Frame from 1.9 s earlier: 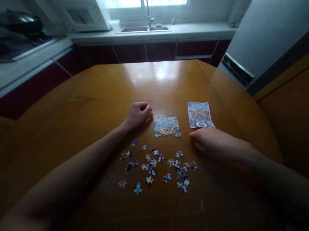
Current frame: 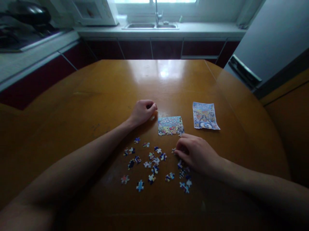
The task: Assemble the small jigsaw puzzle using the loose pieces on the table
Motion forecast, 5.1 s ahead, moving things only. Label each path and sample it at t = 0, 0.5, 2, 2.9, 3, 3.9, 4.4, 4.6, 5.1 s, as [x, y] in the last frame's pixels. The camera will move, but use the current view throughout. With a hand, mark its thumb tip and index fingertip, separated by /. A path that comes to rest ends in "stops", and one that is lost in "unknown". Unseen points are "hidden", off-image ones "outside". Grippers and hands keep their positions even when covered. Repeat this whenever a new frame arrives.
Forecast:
pale multicolored puzzle piece: [174, 151] [179, 133] stops
left hand: [155, 105]/[156, 111] [173, 134]/[178, 133] [169, 131]/[177, 133] [163, 122]/[172, 126] [161, 117]/[168, 121] [158, 108]/[162, 113] stops
right hand: [177, 151]/[179, 153] [181, 131]/[182, 135] [184, 131]/[182, 133] [183, 130]/[181, 131] [183, 130]/[181, 130] [180, 131]/[181, 134] [186, 132]/[189, 137] stops

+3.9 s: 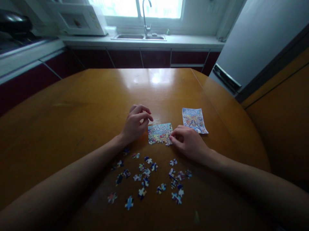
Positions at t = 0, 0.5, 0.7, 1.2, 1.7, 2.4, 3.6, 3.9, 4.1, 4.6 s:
left hand: [148, 117]/[152, 122] [147, 117]/[151, 121] [147, 117]/[151, 121] [147, 117]/[151, 121] [147, 117]/[151, 121] [147, 117]/[152, 121] [139, 148]/[130, 148] [127, 140]/[121, 139] stops
right hand: [171, 139]/[172, 142] [177, 139]/[180, 145] [177, 139]/[180, 145] [177, 140]/[180, 145] [177, 140]/[180, 145] [173, 144]/[172, 147] [179, 139]/[179, 143] [183, 148]/[184, 151] [185, 149]/[187, 154] [183, 163]/[187, 169]

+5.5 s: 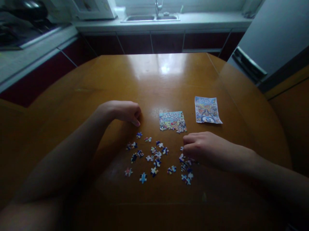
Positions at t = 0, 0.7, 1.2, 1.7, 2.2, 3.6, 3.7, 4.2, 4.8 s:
dark blue patterned puzzle piece: [184, 167] [182, 145] [180, 131] stops
left hand: [138, 126]/[133, 123] [138, 125]/[132, 123] [166, 124]/[164, 125] [177, 132]/[181, 131] [173, 132]/[176, 132] [173, 130]/[175, 131] [172, 130]/[175, 132] [172, 130]/[173, 127] [173, 129]/[173, 132]
right hand: [189, 155]/[192, 161] [183, 166]/[184, 168] [183, 134]/[181, 132] [183, 133]/[180, 127] [182, 131]/[180, 129] [185, 125]/[183, 127] [185, 125]/[183, 127] [185, 125]/[182, 128] [185, 129]/[179, 131]

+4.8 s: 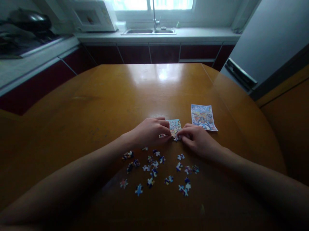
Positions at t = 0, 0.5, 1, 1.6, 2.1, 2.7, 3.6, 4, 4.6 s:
left hand: [171, 137]/[171, 140] [174, 138]/[177, 138] [178, 136]/[179, 135] [172, 142]/[173, 143] [173, 143]/[174, 143] [173, 143]/[174, 142] [168, 137]/[174, 143] [167, 137]/[175, 144] [153, 110]/[158, 114]
right hand: [182, 137]/[177, 139] [177, 137]/[175, 136] [179, 133]/[178, 132] [185, 126]/[182, 130] [185, 131]/[180, 132] [182, 140]/[179, 144] [181, 139]/[180, 144] [181, 141]/[181, 146] [178, 145]/[174, 145]

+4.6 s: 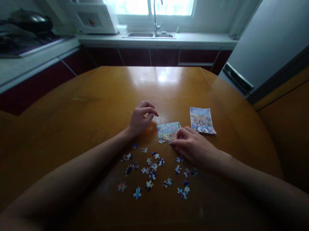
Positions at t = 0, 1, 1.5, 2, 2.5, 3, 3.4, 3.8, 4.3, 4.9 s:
orange, white and navy puzzle piece: [124, 158] [124, 158] [124, 158] [124, 158] [124, 158] [124, 160] [129, 149] [166, 142] [169, 142] [167, 145]
left hand: [152, 113]/[158, 117] [153, 113]/[158, 118] [153, 114]/[159, 118] [151, 113]/[156, 116] [152, 113]/[158, 109] [122, 162]/[128, 160] [128, 154]/[129, 150] [167, 145]/[166, 142] [166, 146]/[165, 141] [166, 149]/[166, 144]
right hand: [177, 147]/[173, 148] [176, 140]/[171, 139] [180, 140]/[172, 143] [186, 132]/[181, 137] [188, 130]/[184, 134] [191, 126]/[187, 130] [190, 126]/[185, 130] [185, 132]/[180, 136] [175, 143]/[171, 142] [171, 149]/[170, 149]

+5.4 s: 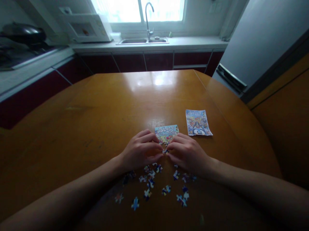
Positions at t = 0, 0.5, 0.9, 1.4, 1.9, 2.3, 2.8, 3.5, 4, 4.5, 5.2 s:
orange, white and navy puzzle piece: [165, 151] [165, 150] [164, 150] [164, 150] [165, 149] [166, 152] [167, 152] [170, 157] [170, 162] stops
pink puzzle piece: [119, 198] [119, 198] [119, 198] [119, 198] [119, 198] [119, 198] [119, 198] [119, 198] [119, 198] [121, 201] [142, 162]
left hand: [162, 153]/[162, 151] [162, 153]/[162, 151] [162, 152]/[161, 150] [161, 152]/[161, 150] [162, 153]/[161, 151] [163, 154]/[162, 153] [163, 156]/[161, 152] [149, 132]/[146, 140] [146, 128]/[147, 136] [116, 203]/[123, 206] [139, 169]/[141, 165]
right hand: [169, 154]/[169, 155] [182, 133]/[182, 138] [180, 136]/[180, 141] [179, 137]/[180, 142] [171, 154]/[171, 151] [169, 155]/[170, 154] [171, 155]/[173, 156] [175, 158]/[175, 160] [176, 154]/[173, 157] [178, 148]/[176, 150] [176, 150]/[177, 156]

